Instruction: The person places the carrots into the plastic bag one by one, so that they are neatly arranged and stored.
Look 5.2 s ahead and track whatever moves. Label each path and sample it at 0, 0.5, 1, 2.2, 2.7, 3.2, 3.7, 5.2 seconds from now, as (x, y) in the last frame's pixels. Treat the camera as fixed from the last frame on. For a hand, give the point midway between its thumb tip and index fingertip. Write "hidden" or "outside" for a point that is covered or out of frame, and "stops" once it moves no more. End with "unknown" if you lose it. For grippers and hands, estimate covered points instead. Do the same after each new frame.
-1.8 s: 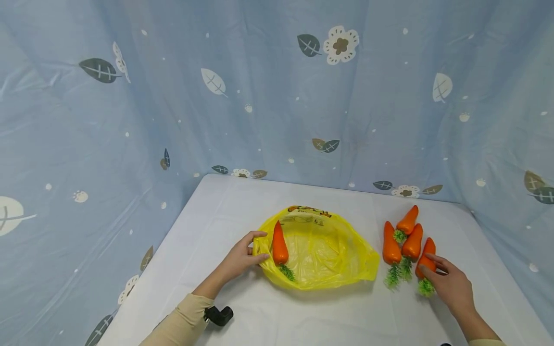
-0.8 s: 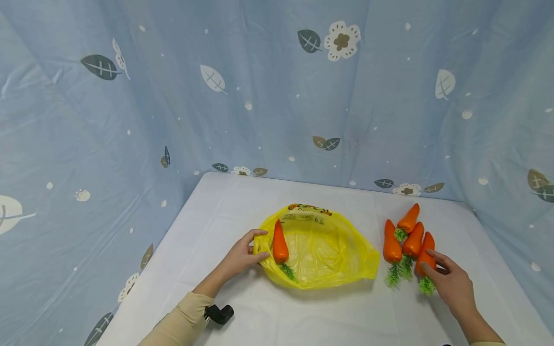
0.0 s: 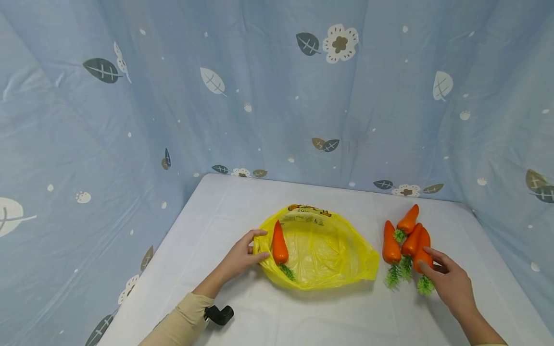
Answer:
orange carrot with green leaves: (423, 256) (418, 254) (413, 254) (399, 252) (392, 252) (388, 253) (381, 253) (359, 257)
right hand: (425, 256) (420, 255) (414, 254) (398, 253) (390, 254) (386, 256) (382, 256) (360, 262)

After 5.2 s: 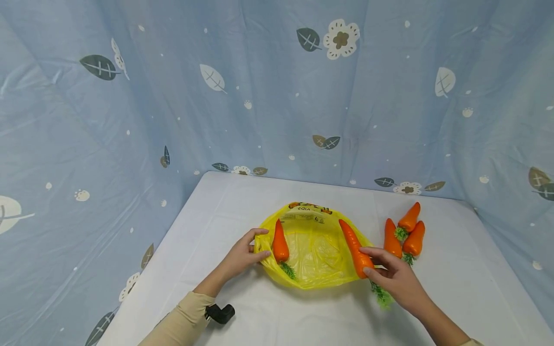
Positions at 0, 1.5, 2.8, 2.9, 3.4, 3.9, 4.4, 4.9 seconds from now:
orange carrot with green leaves: (359, 256) (331, 250) (315, 241) (313, 240) (305, 240) (299, 242) (295, 244) (294, 245)
right hand: (361, 261) (330, 253) (312, 243) (311, 242) (302, 241) (296, 244) (291, 247) (290, 248)

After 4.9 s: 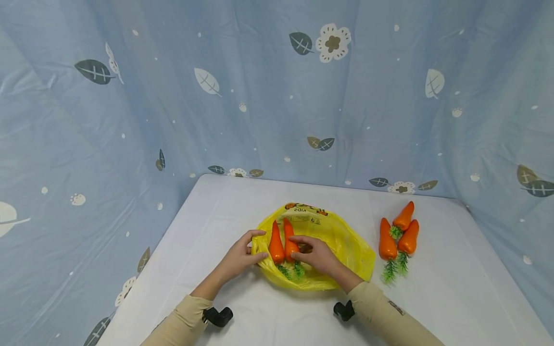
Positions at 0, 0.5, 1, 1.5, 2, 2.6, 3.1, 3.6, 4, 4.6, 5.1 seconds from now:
right hand: (287, 249) (291, 247) (295, 248) (303, 250) (311, 252) (323, 251) (331, 250) (340, 248) (346, 247) (354, 245) (365, 243)

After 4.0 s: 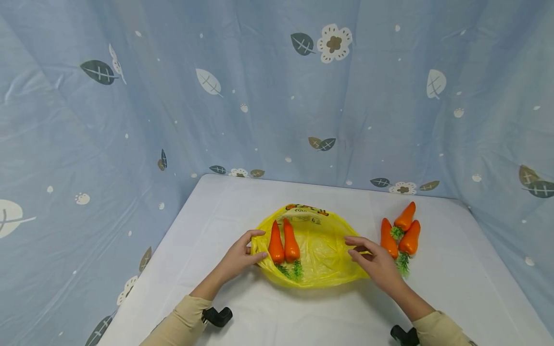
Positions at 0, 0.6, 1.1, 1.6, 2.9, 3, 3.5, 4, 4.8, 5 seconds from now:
right hand: (346, 247) (355, 245) (366, 243) (375, 244) (405, 244) (407, 243) (412, 244) (411, 241) (414, 248) (416, 249)

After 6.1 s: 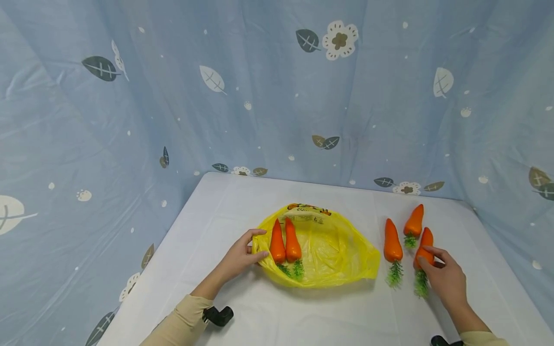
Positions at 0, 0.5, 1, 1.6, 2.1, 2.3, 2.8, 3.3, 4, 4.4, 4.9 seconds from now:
orange carrot with green leaves: (424, 253) (423, 250) (420, 249) (416, 248) (411, 246) (409, 247) (403, 246) (396, 246) (390, 246) (385, 246) (378, 249)
right hand: (426, 255) (425, 253) (423, 251) (418, 251) (412, 251) (409, 251) (403, 250) (398, 249) (392, 250) (389, 253) (382, 256)

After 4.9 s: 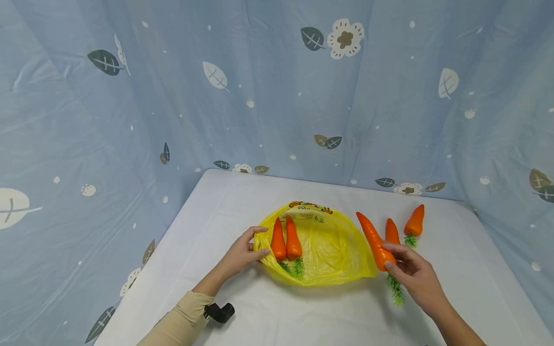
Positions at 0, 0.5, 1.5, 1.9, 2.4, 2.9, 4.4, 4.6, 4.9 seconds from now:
orange carrot with green leaves: (380, 248) (370, 252) (349, 250) (344, 246) (336, 242) (330, 238) (312, 238) (310, 240) (308, 242)
right hand: (384, 255) (375, 257) (352, 253) (346, 249) (337, 244) (330, 239) (310, 238) (308, 242) (305, 246)

